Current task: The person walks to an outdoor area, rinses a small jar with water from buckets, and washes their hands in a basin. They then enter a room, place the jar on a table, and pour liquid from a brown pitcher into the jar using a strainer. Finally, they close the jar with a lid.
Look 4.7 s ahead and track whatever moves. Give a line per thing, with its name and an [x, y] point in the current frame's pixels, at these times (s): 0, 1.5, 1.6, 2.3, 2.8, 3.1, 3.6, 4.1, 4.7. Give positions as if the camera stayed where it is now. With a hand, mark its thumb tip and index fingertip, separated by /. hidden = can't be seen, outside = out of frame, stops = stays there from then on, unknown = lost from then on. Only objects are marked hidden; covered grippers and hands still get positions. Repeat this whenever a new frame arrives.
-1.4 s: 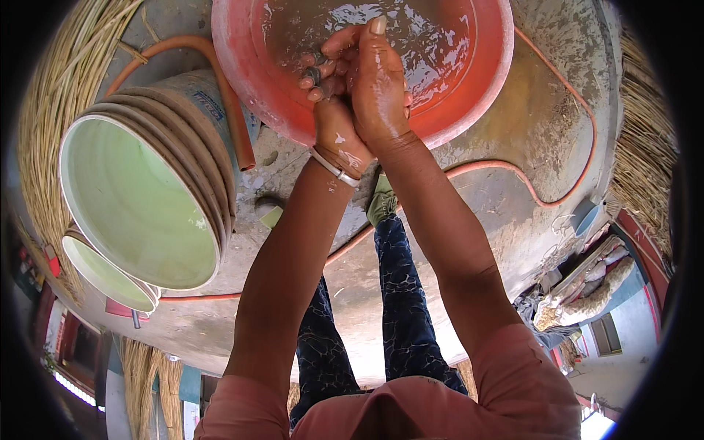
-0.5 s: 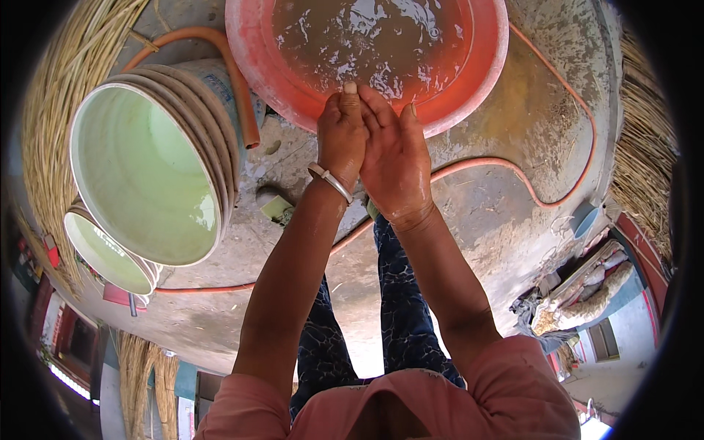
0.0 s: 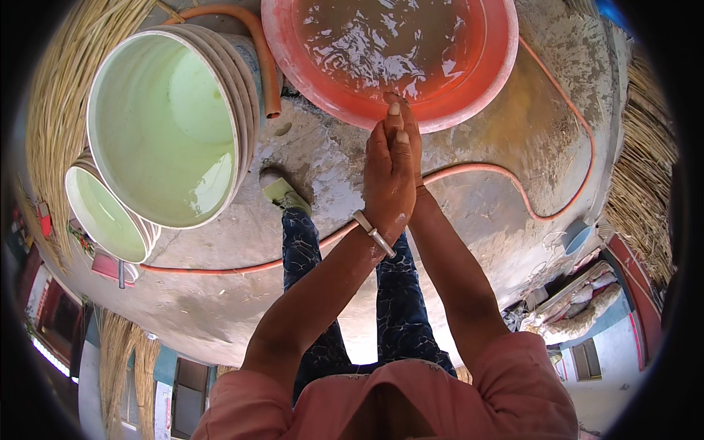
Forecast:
small clear jar with green label: hidden [241, 175] [238, 185] [337, 380] [403, 375] [385, 369] [405, 376] [386, 380] [303, 405]
left hand: [392, 127]/[397, 115] [253, 181]/[221, 176] [251, 192]/[220, 187] [347, 383]/[323, 381] [410, 377]/[392, 379] [392, 372]/[380, 373] [406, 377]/[406, 379] [384, 382]/[392, 382] [304, 411]/[314, 402]
right hand: [381, 119]/[384, 96] [433, 225]/[428, 209] [435, 227]/[430, 212] [514, 191]/[511, 184] [554, 107]/[549, 103] [579, 148]/[576, 139] [275, 319]/[283, 308] [238, 283]/[241, 273] [274, 409]/[274, 410]

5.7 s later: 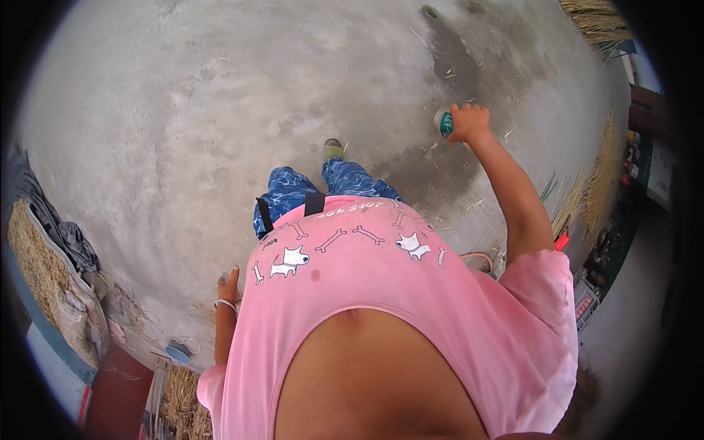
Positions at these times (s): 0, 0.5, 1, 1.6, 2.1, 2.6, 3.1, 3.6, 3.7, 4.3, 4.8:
small clear jar with green label: [448, 122] [435, 42] outside outside outside hidden hidden hidden hidden hidden hidden
clear plastic jar lid: [227, 279] [222, 226] [114, 96] [89, 78] [77, 68] [84, 58] hidden hidden hidden hidden hidden
left hand: [243, 263]/[226, 272] [221, 203]/[220, 224] [117, 79]/[112, 106] [148, 115]/[152, 133] [79, 55]/[76, 77] [90, 44]/[90, 57] unknown
right hand: [453, 140]/[457, 112] [444, 54]/[445, 32] [384, 29]/[403, 24] outside outside unknown

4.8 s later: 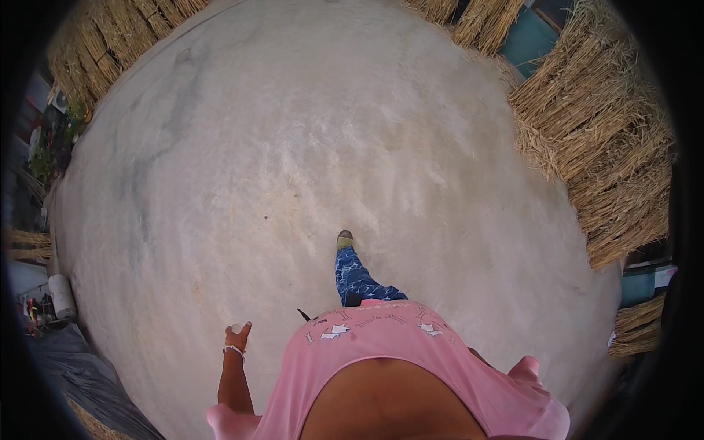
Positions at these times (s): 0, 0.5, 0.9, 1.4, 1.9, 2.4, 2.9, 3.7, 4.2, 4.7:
small clear jar with green label: [459, 272] [431, 190] [426, 138] [401, 75] [381, 36] [358, 18] [340, 5] outside outside outside
clear plastic jar lid: [238, 329] [265, 300] [261, 183] [249, 92] [247, 54] [247, 30] [250, 45] outside outside outside
left hand: [250, 326]/[229, 328] [277, 291]/[267, 301] [274, 172]/[256, 192] [261, 84]/[241, 99] [276, 71]/[261, 87] [254, 24]/[241, 35] [259, 38]/[248, 50] outside/[235, 2] outside outside
right hand: [438, 352]/[450, 341] [425, 194]/[439, 187] [420, 142]/[433, 143] [390, 99]/[406, 110] [374, 35]/[388, 39] [362, 31]/[376, 39] [335, 2]/[347, 7] outside outside outside

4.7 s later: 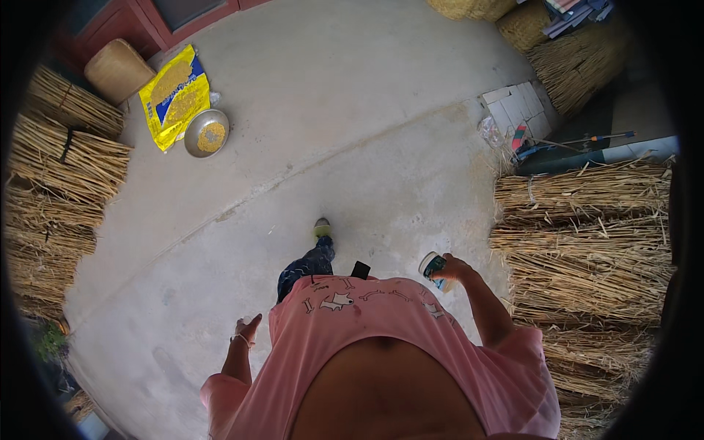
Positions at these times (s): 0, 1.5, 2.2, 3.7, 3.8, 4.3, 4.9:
small clear jar with green label: [437, 271] [455, 62] [456, 31] outside outside outside outside
clear plastic jar lid: [248, 322] [307, 70] outside outside outside outside outside
left hand: [262, 315]/[246, 318] [321, 62]/[299, 75] outside outside outside outside outside
right hand: [433, 282]/[446, 265] [449, 66]/[460, 74] [450, 34]/[458, 42] outside outside outside outside

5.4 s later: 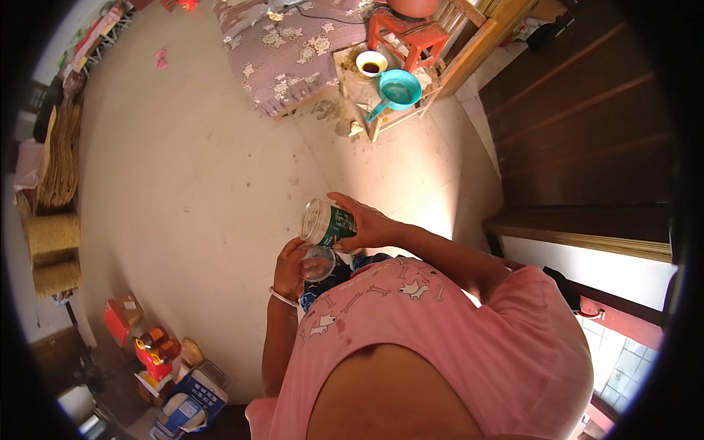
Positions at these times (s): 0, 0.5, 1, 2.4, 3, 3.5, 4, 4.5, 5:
small clear jar with green label: [330, 225] [301, 89] [351, 46] [363, 52] stops
clear plastic jar lid: [317, 263] [271, 93] [336, 37] [352, 40] [356, 45] [359, 50] [372, 69] [379, 72] [374, 54]
cream bowl of dark liquid: [372, 64] [372, 64] [372, 64] [372, 83] [399, 78] [435, 86] [429, 94] [429, 95] [433, 58]
left hand: [304, 246]/[309, 237] [283, 123]/[292, 137] [320, 87]/[316, 94] [338, 61]/[333, 64] [349, 67]/[344, 70] [346, 65]/[336, 72] [351, 94]/[353, 91] [359, 98]/[365, 91] [345, 86]/[347, 83]
right hand: [339, 248]/[331, 194] [317, 139]/[319, 93] [344, 101]/[354, 68] [366, 101]/[368, 103] [402, 103]/[398, 104] [440, 101]/[436, 101] [432, 104]/[429, 105] [435, 103]/[437, 111] [402, 16]/[396, 20]

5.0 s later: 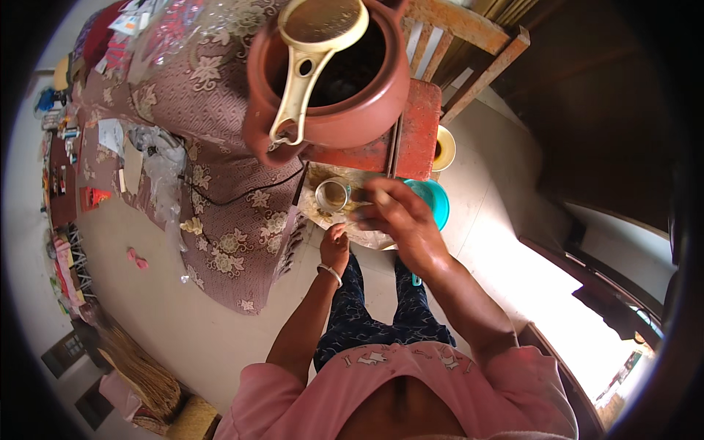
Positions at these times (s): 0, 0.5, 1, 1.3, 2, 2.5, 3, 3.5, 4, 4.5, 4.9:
cream plastic strainer: [312, 46] [342, 39] [337, 237] [344, 218] [339, 198] [334, 202] stops
black power cord: [248, 194] [248, 194] [248, 194] [248, 194] [248, 194] [248, 194] [234, 201] [241, 196] [239, 197] [234, 231] [248, 216]
left hand: [344, 235]/[342, 225] [319, 249]/[317, 245] [353, 248]/[363, 252] [365, 233]/[367, 239] [350, 215]/[353, 215] [342, 225]/[342, 223] [317, 143]/[308, 128] [328, 129]/[325, 129] [323, 138]/[323, 131] [280, 173]/[275, 168] [226, 176]/[221, 173]
right hand: [381, 193]/[366, 186] [311, 135]/[297, 155] [388, 267]/[379, 247] [383, 258]/[374, 240] [377, 241]/[369, 223] [388, 224]/[374, 206] [303, 115]/[251, 95] [293, 105]/[266, 92] [305, 98]/[269, 88] [296, 97]/[270, 83] [299, 98]/[268, 88]

